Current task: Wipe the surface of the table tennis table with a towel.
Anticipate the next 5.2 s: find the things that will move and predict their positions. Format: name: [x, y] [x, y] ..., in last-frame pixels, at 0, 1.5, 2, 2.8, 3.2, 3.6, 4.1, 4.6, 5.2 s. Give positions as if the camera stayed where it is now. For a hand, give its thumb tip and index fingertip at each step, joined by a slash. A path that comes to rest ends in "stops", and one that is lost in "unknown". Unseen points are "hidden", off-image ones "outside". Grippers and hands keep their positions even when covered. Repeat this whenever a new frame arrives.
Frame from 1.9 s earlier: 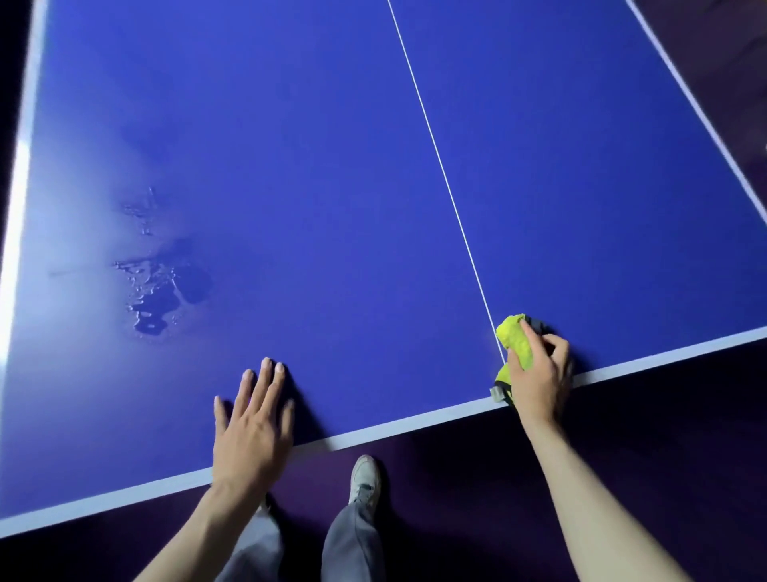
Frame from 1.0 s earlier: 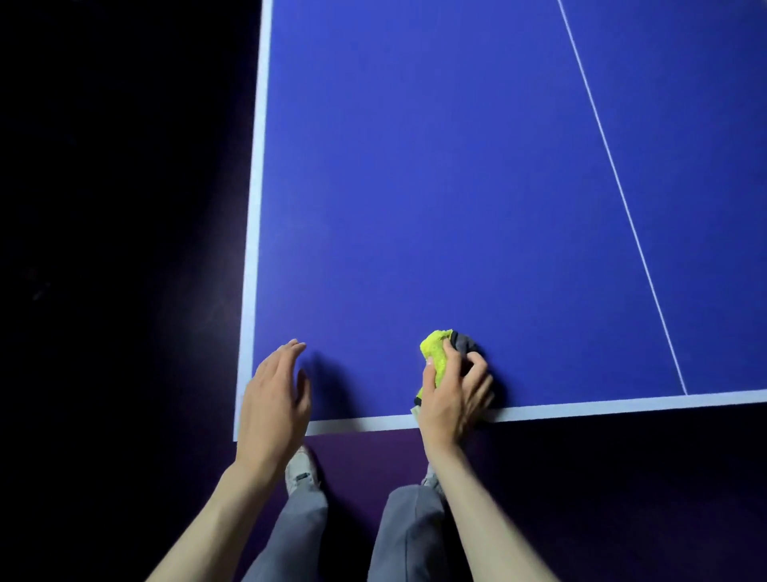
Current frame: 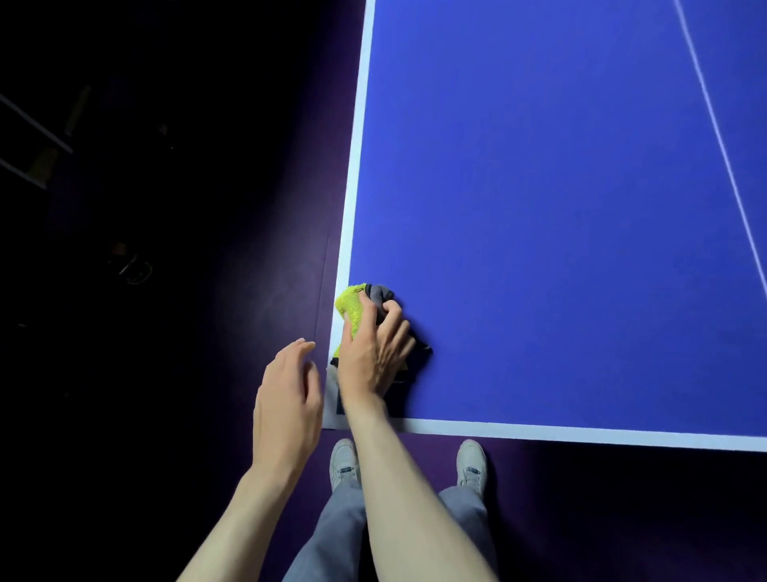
yellow-green and gray towel: [366, 322] [745, 288] [558, 267] [362, 215] [382, 197] [514, 212] [695, 239] [726, 204] [535, 184]
left hand: [309, 368]/[314, 348] [601, 326]/[611, 312] [458, 279]/[466, 264] [286, 247]/[296, 229] [327, 225]/[338, 211] [445, 225]/[455, 214] [564, 252]/[565, 215] [562, 245]/[553, 225] [404, 197]/[410, 186]
right hand: [353, 319]/[366, 301] [733, 280]/[750, 262] [545, 264]/[560, 241] [347, 216]/[359, 188] [380, 202]/[376, 168] [512, 217]/[514, 184] [693, 241]/[700, 214] [720, 198]/[730, 179] [525, 179]/[532, 159]

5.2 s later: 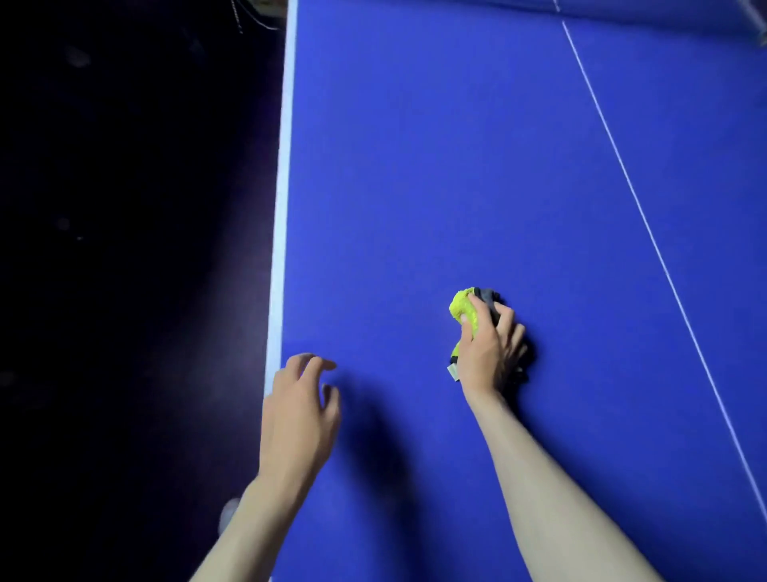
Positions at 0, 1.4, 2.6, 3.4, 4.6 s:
yellow-green and gray towel: [477, 326] [280, 260] [501, 249] [640, 242] [343, 202]
left hand: [325, 389]/[332, 371] [190, 274]/[203, 266] [465, 207]/[473, 181] [473, 214]/[473, 192] [297, 143]/[308, 145]
right hand: [467, 320]/[471, 298] [266, 259]/[279, 235] [498, 247]/[512, 226] [640, 230]/[651, 219] [342, 207]/[351, 180]

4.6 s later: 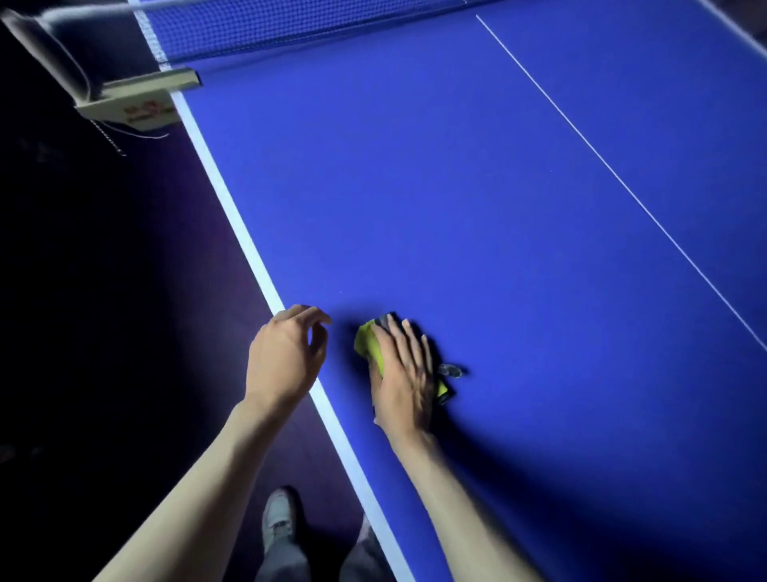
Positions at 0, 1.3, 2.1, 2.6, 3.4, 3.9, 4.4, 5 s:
yellow-green and gray towel: [383, 354] [340, 294] [523, 196] [518, 182] [590, 163] [560, 151] [503, 178] [362, 236]
left hand: [315, 328]/[328, 323] [295, 270]/[308, 250] [443, 194]/[450, 178] [453, 190]/[451, 177] [456, 188]/[453, 177] [446, 195]/[453, 176] [437, 179]/[446, 169] [257, 214]/[273, 208]
right hand: [384, 358]/[381, 324] [350, 298]/[335, 261] [518, 192]/[522, 169] [516, 182]/[516, 155] [585, 156]/[596, 142] [557, 146]/[559, 128] [495, 172]/[498, 155] [355, 238]/[356, 211]

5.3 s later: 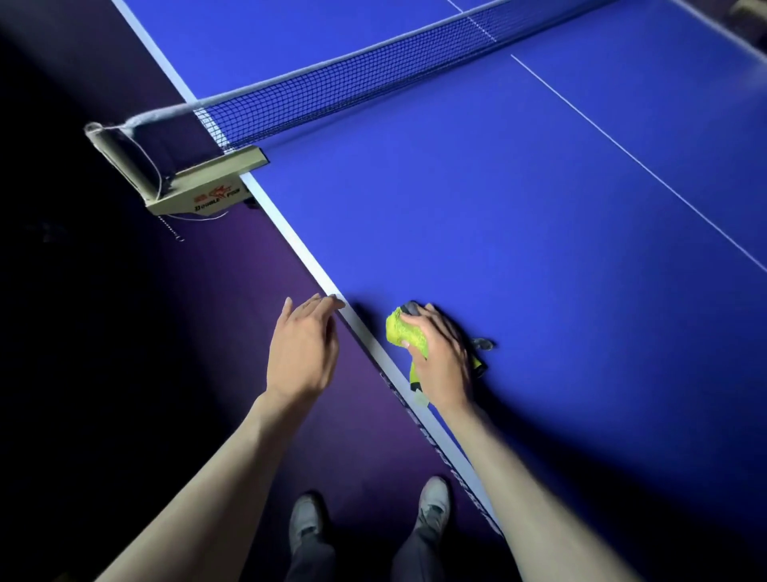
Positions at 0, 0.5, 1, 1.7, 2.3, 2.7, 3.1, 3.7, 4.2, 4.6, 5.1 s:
yellow-green and gray towel: [419, 342] [386, 345] [392, 297] [528, 212] [614, 148] [581, 145] [576, 156] [571, 145] [502, 181] [425, 222] [331, 283]
left hand: [320, 324]/[340, 310] [290, 328]/[316, 308] [350, 273]/[364, 249] [464, 210]/[463, 188] [480, 198]/[471, 185] [482, 196]/[474, 181] [486, 190]/[484, 172] [482, 198]/[474, 183] [463, 178]/[459, 178] [362, 200]/[360, 203] [260, 239]/[261, 245]
right hand: [414, 347]/[407, 315] [388, 352]/[372, 315] [399, 292]/[378, 269] [532, 212]/[527, 186] [612, 142]/[619, 126] [575, 143]/[577, 125] [575, 148]/[571, 130] [568, 145]/[569, 124] [496, 185]/[495, 160] [423, 227]/[417, 198] [328, 282]/[315, 258]

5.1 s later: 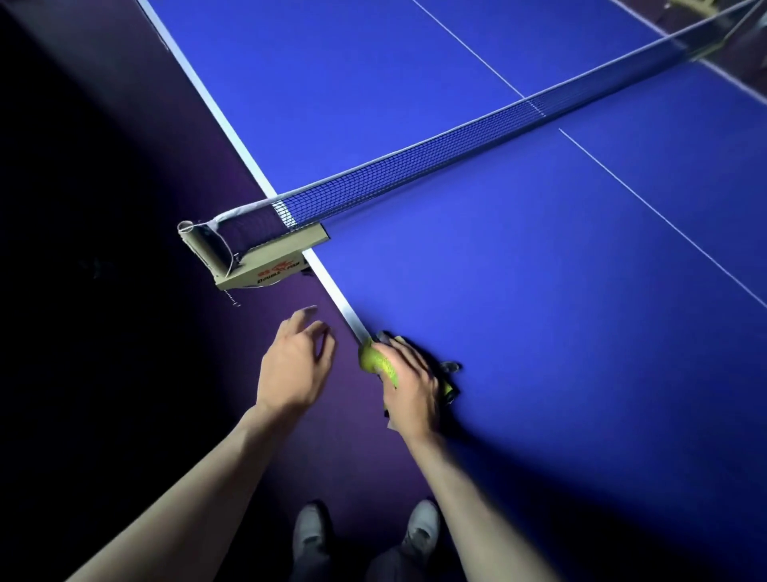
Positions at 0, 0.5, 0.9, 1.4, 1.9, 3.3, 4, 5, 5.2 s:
yellow-green and gray towel: [391, 370] [380, 368] [428, 299] [517, 236] [572, 180] [531, 207] [389, 299] [341, 273] [374, 255]
left hand: [330, 333]/[329, 335] [353, 314]/[353, 319] [403, 269]/[402, 269] [493, 231]/[488, 207] [508, 203]/[506, 192] [499, 176]/[496, 176] [360, 248]/[367, 243] [308, 204]/[308, 209] [335, 204]/[335, 211]
right hand: [387, 368]/[377, 345] [376, 359]/[362, 354] [434, 296]/[414, 273] [524, 237]/[510, 214] [569, 183]/[570, 158] [525, 210]/[524, 188] [385, 298]/[373, 285] [347, 274]/[330, 249] [381, 253]/[367, 230]

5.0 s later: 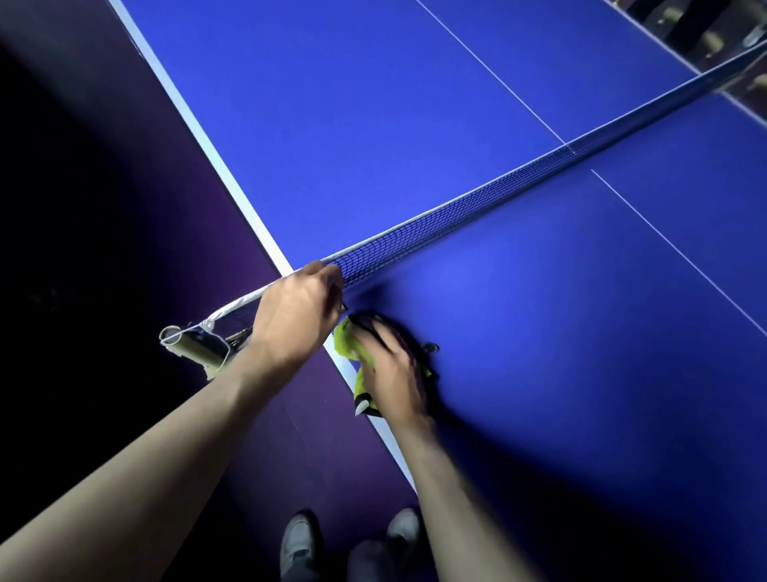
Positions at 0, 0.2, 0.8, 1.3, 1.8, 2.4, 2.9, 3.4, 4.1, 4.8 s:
yellow-green and gray towel: [366, 356] [403, 332] [510, 269] [571, 215] [580, 219] [604, 184] [538, 210] [474, 250] [354, 335] [350, 490]
left hand: [333, 288]/[333, 292] [365, 284]/[363, 288] [472, 254]/[478, 246] [519, 234]/[505, 222] [524, 233]/[509, 221] [515, 236]/[506, 222] [517, 231]/[510, 223] [406, 285]/[415, 276] [287, 341]/[300, 334] [224, 481]/[257, 466]
right hand: [372, 357]/[352, 327] [412, 330]/[395, 301] [511, 272]/[507, 240] [565, 213]/[573, 190] [583, 226]/[578, 197] [601, 178]/[607, 161] [532, 205]/[532, 186] [469, 249]/[466, 225] [354, 347]/[341, 315] [343, 470]/[355, 423]

